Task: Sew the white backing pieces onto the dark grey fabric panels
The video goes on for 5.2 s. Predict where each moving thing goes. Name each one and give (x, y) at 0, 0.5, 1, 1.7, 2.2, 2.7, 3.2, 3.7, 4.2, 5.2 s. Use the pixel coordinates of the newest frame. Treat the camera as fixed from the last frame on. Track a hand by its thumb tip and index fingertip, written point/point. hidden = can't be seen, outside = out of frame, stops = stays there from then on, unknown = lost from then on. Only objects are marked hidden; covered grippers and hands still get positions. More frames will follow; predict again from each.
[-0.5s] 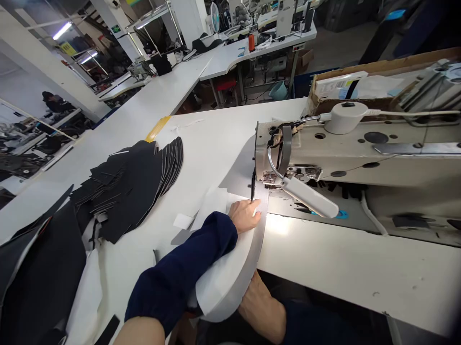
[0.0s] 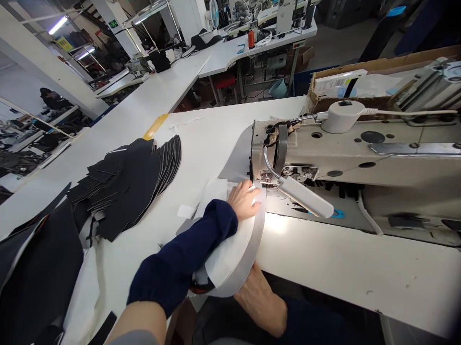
grey fabric panel with white backing: (232, 213) (233, 210) (233, 199) (233, 190) (233, 183) (234, 179) (232, 176) (231, 173) (230, 170) (227, 172)
left hand: (258, 205)/(259, 196) (252, 240)/(260, 223) (257, 219)/(261, 206) (252, 219)/(258, 209) (256, 207)/(261, 198) (254, 208)/(259, 204) (256, 207)/(260, 205) (258, 204)/(262, 202) (258, 200)/(261, 197) (256, 200)/(260, 196)
right hand: (237, 278)/(225, 272) (234, 281)/(227, 272) (234, 264)/(229, 252) (222, 266)/(226, 242) (227, 260)/(234, 236) (230, 250)/(237, 227) (229, 251)/(234, 228) (229, 244)/(235, 220) (234, 239)/(242, 216) (242, 238)/(250, 214)

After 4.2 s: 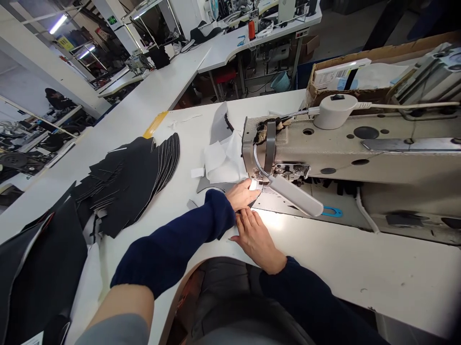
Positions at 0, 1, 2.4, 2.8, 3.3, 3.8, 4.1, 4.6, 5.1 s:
left hand: (254, 198)/(257, 195) (251, 197)/(256, 194) (251, 199)/(256, 201) (251, 194)/(257, 196) (252, 201)/(257, 197) (254, 207)/(258, 208) (252, 200)/(259, 202) (249, 193)/(250, 197) (253, 193)/(254, 195)
right hand: (230, 236)/(238, 214) (238, 235)/(245, 211) (248, 231)/(250, 214) (246, 228)/(251, 209) (240, 235)/(240, 216) (237, 236)/(241, 220) (237, 233)/(242, 216) (238, 232)/(242, 210) (237, 226)/(243, 210)

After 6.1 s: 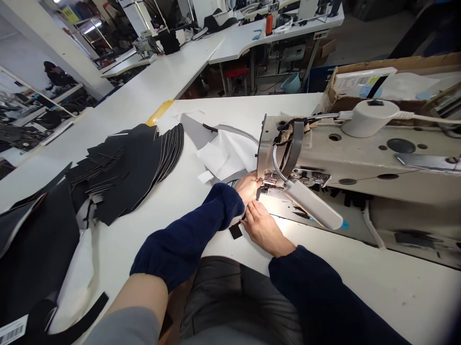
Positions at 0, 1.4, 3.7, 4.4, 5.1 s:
grey fabric panel with white backing: (228, 159) (223, 177) (218, 180) (220, 181) (218, 170)
blue thread snips: (343, 225) (322, 222) (292, 214) (323, 223) (323, 223)
left hand: (257, 189)/(260, 188) (245, 214)/(247, 209) (236, 215)/(240, 214) (237, 216)/(249, 207) (238, 200)/(251, 192)
right hand: (242, 220)/(244, 206) (306, 225)/(303, 216) (289, 214)/(284, 204) (245, 216)/(249, 225) (250, 220)/(246, 210)

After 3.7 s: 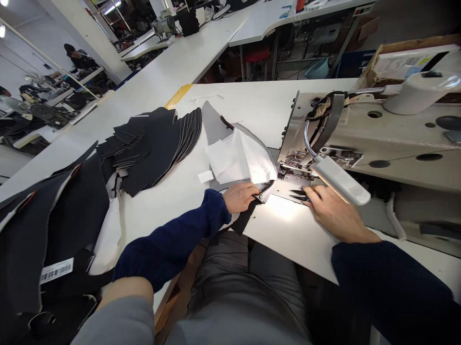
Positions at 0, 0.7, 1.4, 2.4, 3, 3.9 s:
grey fabric panel with white backing: (238, 163) (241, 162) (238, 153) (246, 143) stops
blue thread snips: (313, 197) (348, 205) stops
left hand: (253, 197)/(257, 196) (255, 197)/(267, 190) (255, 184)/(269, 177) (277, 172)/(281, 171) stops
right hand: (308, 199)/(303, 190) (264, 196)/(266, 205) (267, 202)/(262, 194) (270, 195)/(269, 185) (267, 195)/(268, 187) (265, 197)/(266, 190)

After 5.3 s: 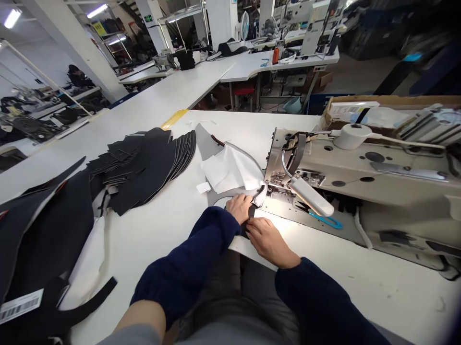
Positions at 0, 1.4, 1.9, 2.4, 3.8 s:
grey fabric panel with white backing: (232, 172) (88, 217) (118, 190) (108, 228) (201, 231)
left hand: (251, 204)/(250, 202) (66, 214)/(83, 199) (82, 181)/(100, 172) (95, 224)/(102, 223) (182, 225)/(187, 204)
right hand: (250, 231)/(246, 228) (100, 205)/(56, 197) (115, 150)/(139, 153) unknown

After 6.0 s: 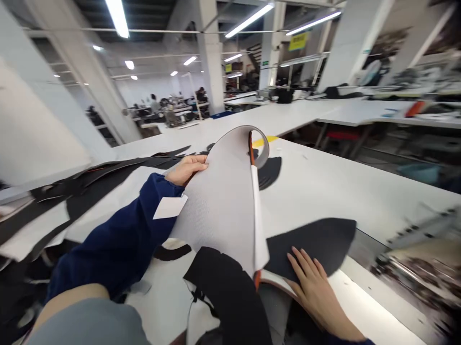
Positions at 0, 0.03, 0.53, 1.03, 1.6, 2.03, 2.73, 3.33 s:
grey fabric panel with white backing and orange trim: (220, 206) (228, 208) (270, 232) (260, 231) (255, 233) (248, 239) (254, 244) (287, 252)
dark leaf-shaped fabric piece: (310, 247) (315, 251) (319, 252) (325, 254) (320, 253) (320, 253) (326, 257) (349, 284)
left hand: (207, 169)/(213, 169) (215, 173)/(220, 172) (303, 319)/(326, 276) (264, 237)/(273, 240) (250, 233)/(256, 234) (223, 214)/(222, 207) (288, 236)/(282, 225) (331, 244)/(333, 235)

